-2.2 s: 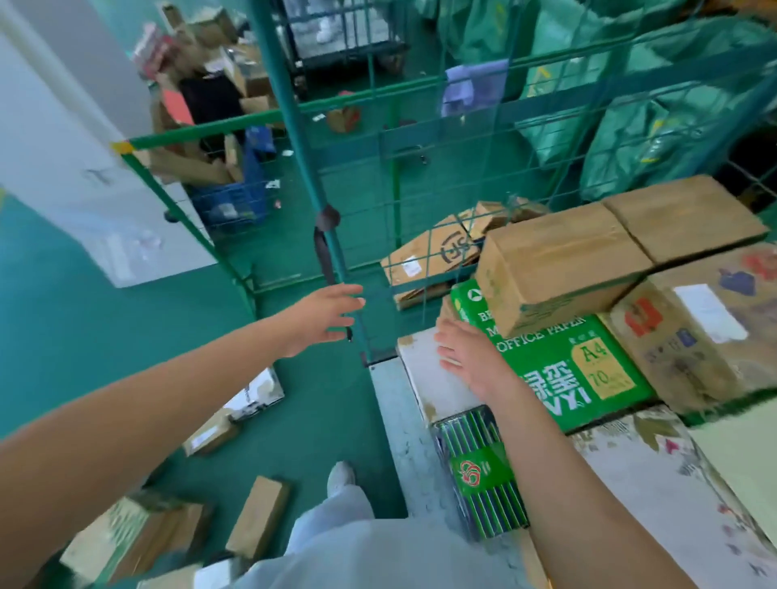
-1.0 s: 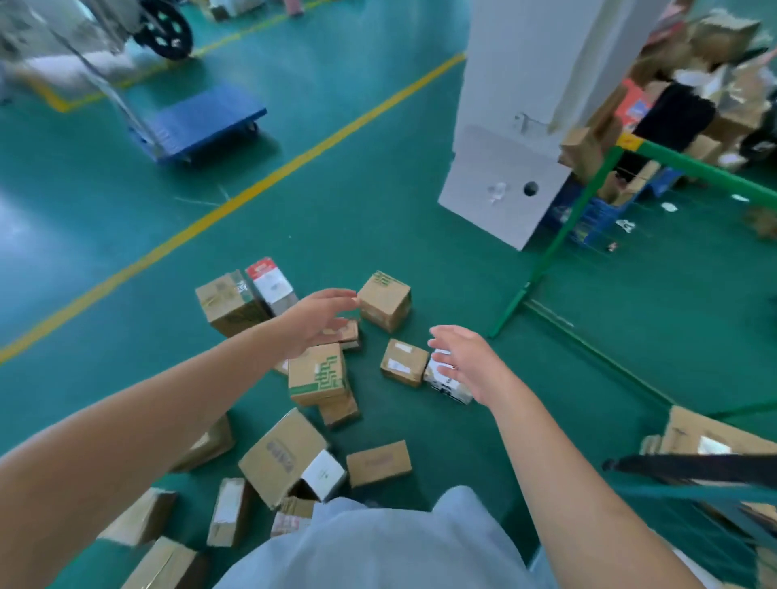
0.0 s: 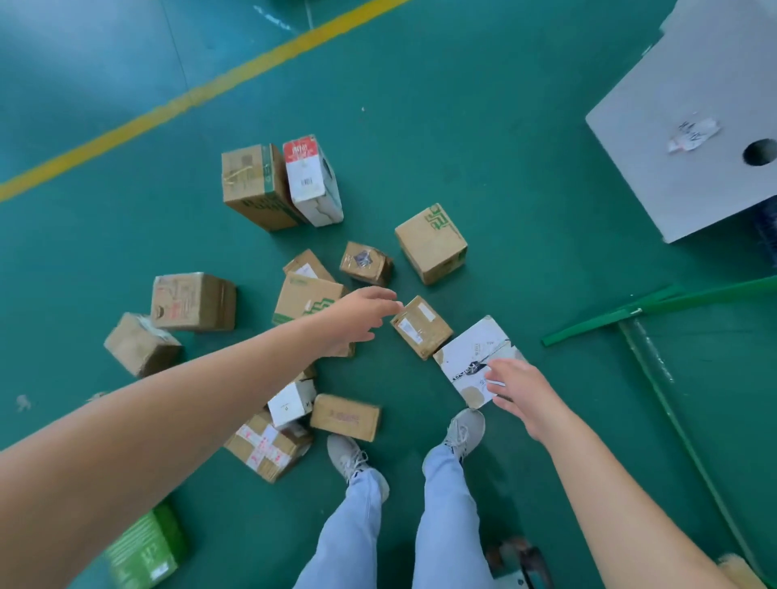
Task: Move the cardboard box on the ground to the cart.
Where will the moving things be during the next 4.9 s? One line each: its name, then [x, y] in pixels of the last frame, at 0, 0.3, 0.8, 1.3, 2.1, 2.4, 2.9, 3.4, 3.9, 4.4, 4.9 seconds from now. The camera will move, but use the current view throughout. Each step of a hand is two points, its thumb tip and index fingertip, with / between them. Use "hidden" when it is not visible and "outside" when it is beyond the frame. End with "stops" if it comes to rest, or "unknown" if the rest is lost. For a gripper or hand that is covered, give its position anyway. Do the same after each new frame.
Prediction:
brown cardboard box with green stripe and QR code: [259, 186] [259, 186] [259, 186] [259, 186] [259, 186] [255, 181] [262, 203] [231, 204] [179, 256] [67, 550] outside
left hand: [402, 308]/[397, 300] [328, 305]/[330, 300] [144, 292]/[157, 288] [102, 233]/[117, 232] [214, 177]/[218, 186] [228, 186]/[227, 196] [242, 200]/[249, 210] [192, 194]/[197, 214] [60, 243]/[95, 261] outside outside
right hand: [491, 364]/[485, 368] [420, 342]/[415, 349] [237, 283]/[244, 289] [192, 220]/[206, 226] [258, 159]/[260, 162] [258, 158]/[260, 150] [245, 174]/[257, 165] [199, 152]/[219, 151] [85, 204]/[139, 191] outside outside

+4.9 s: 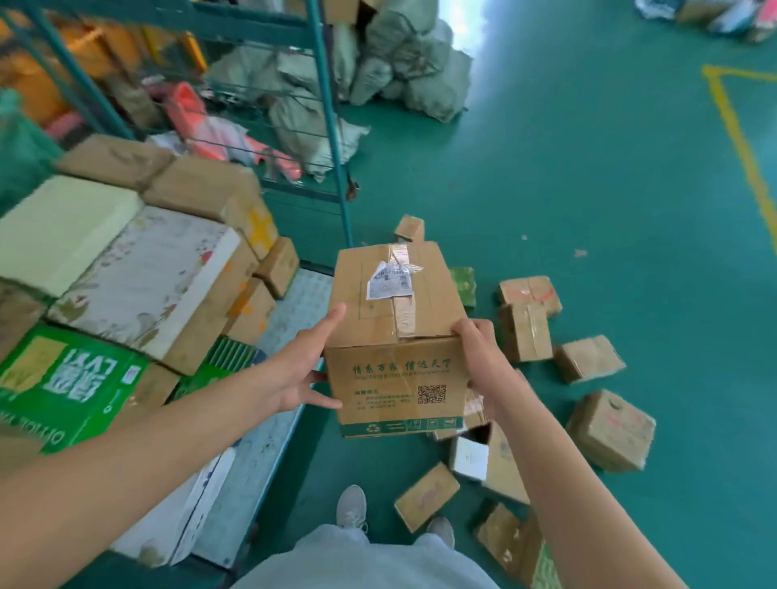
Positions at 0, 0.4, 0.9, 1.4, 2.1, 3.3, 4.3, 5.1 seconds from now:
brown cardboard box with green stripe and QR code: [396, 338] [323, 321] [127, 307] [2, 327] outside outside outside hidden
left hand: [348, 306]/[350, 331] [284, 331]/[272, 338] [82, 336]/[75, 339] outside outside outside [90, 226]/[101, 225] [400, 124]/[404, 129]
right hand: [460, 324]/[459, 330] [379, 292]/[387, 298] [154, 303]/[205, 286] [41, 322]/[78, 304] outside outside [163, 219]/[181, 222] [476, 155]/[475, 165]

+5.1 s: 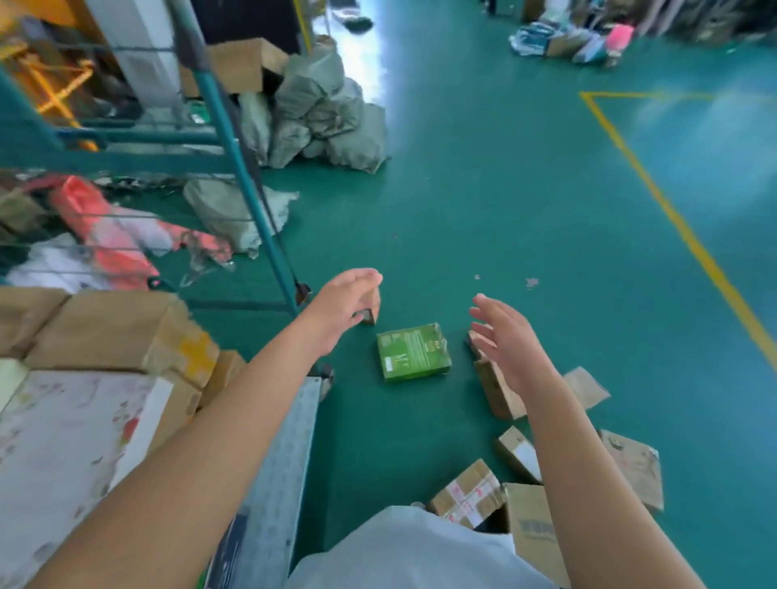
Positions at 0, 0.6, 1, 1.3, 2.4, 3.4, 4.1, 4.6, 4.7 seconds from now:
brown cardboard box with cooker drawing and red print: [633, 468] [633, 468] [633, 468] [633, 468] [633, 468] [641, 467] [643, 462] [725, 459] [738, 454]
left hand: [380, 277]/[382, 276] [524, 238]/[521, 240] [572, 224]/[570, 229] [602, 241]/[599, 248] [767, 381]/[753, 383] [627, 443]/[624, 433] [642, 445]/[632, 436] [708, 431]/[705, 428] [718, 424]/[712, 423]
right hand: [478, 298]/[474, 302] [600, 289]/[592, 297] [635, 288]/[627, 300] [650, 324]/[643, 337] [772, 467]/[753, 471] [625, 483]/[622, 495] [649, 478]/[644, 487] [722, 471]/[721, 489] [733, 466]/[736, 486]

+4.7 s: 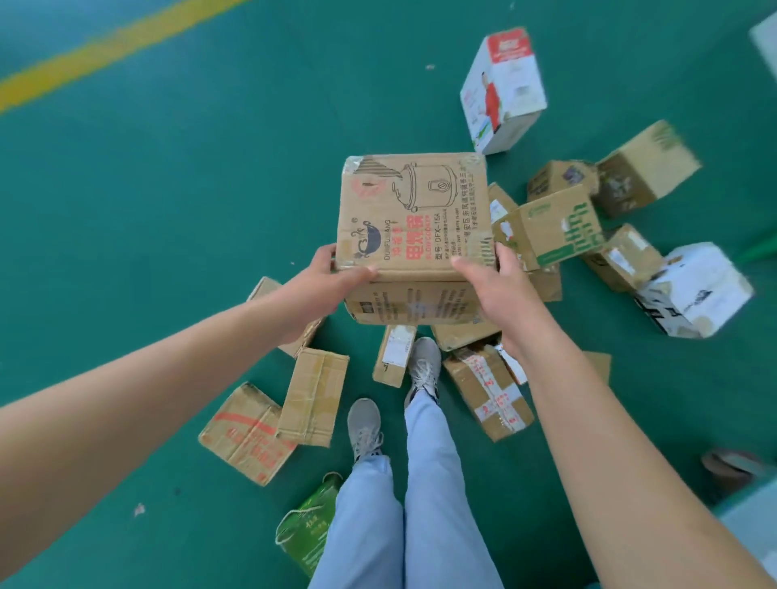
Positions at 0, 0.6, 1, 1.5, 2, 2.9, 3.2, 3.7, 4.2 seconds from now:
brown cardboard box with cooker drawing and red print: [414, 236] [703, 354] outside outside outside outside outside outside outside
left hand: [377, 267]/[351, 253] outside/[709, 415] unknown
right hand: [458, 255]/[473, 241] outside unknown

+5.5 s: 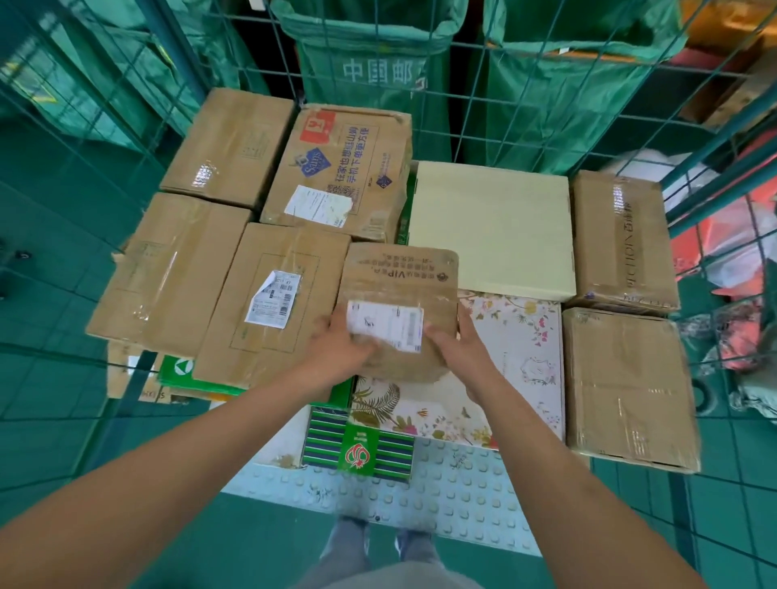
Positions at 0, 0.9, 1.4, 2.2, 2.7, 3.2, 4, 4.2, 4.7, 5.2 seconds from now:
brown cardboard box with cooker drawing and red print: [398, 311] [448, 310] [470, 176] [449, 149] [449, 160] [449, 160] hidden hidden hidden hidden
left hand: [384, 344]/[352, 305] [430, 293]/[413, 254] [450, 179]/[436, 145] [419, 181]/[423, 132] [406, 211]/[405, 156] [332, 301]/[336, 288] outside outside outside outside
right hand: [428, 324]/[456, 301] [491, 287]/[498, 306] [507, 160]/[509, 173] [475, 154]/[500, 157] [467, 174]/[477, 188] [370, 281]/[360, 300] outside outside outside outside

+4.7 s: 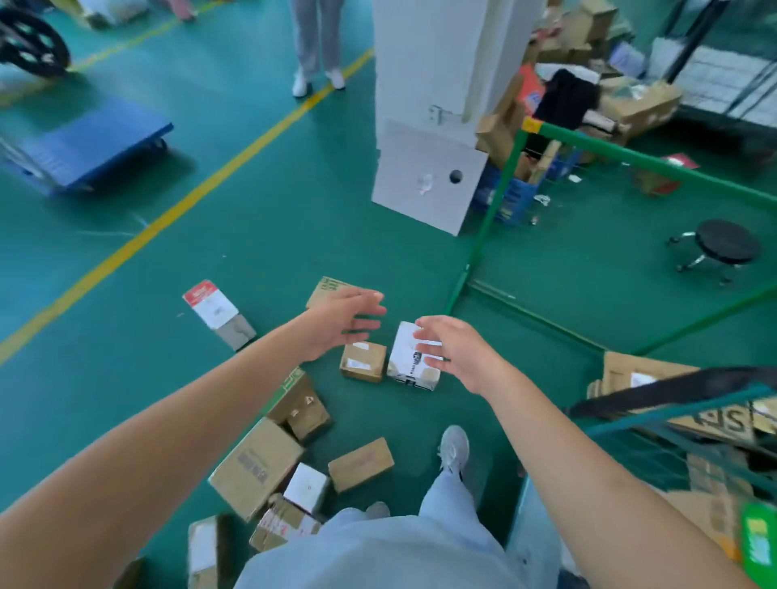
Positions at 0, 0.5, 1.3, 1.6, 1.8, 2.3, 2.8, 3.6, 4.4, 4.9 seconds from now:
red and white milk carton box: [218, 313] [218, 313] [218, 313] [218, 313] [218, 313] [218, 313] [218, 313] [215, 309] [214, 318] [163, 332]
left hand: [381, 298]/[382, 300] [420, 239]/[416, 246] [370, 218]/[367, 227] [307, 219]/[307, 224] [252, 235]/[253, 240] [150, 245]/[157, 253] [105, 268]/[114, 275] [201, 314]/[214, 324] [193, 328]/[201, 319] [143, 326]/[156, 315]
right hand: [420, 321]/[415, 328] [462, 257]/[456, 265] [420, 229]/[416, 237] [364, 216]/[362, 225] [309, 222]/[310, 231] [195, 224]/[197, 231] [159, 235]/[164, 241] [198, 280]/[196, 278] [181, 292]/[196, 293] [120, 289]/[140, 296]

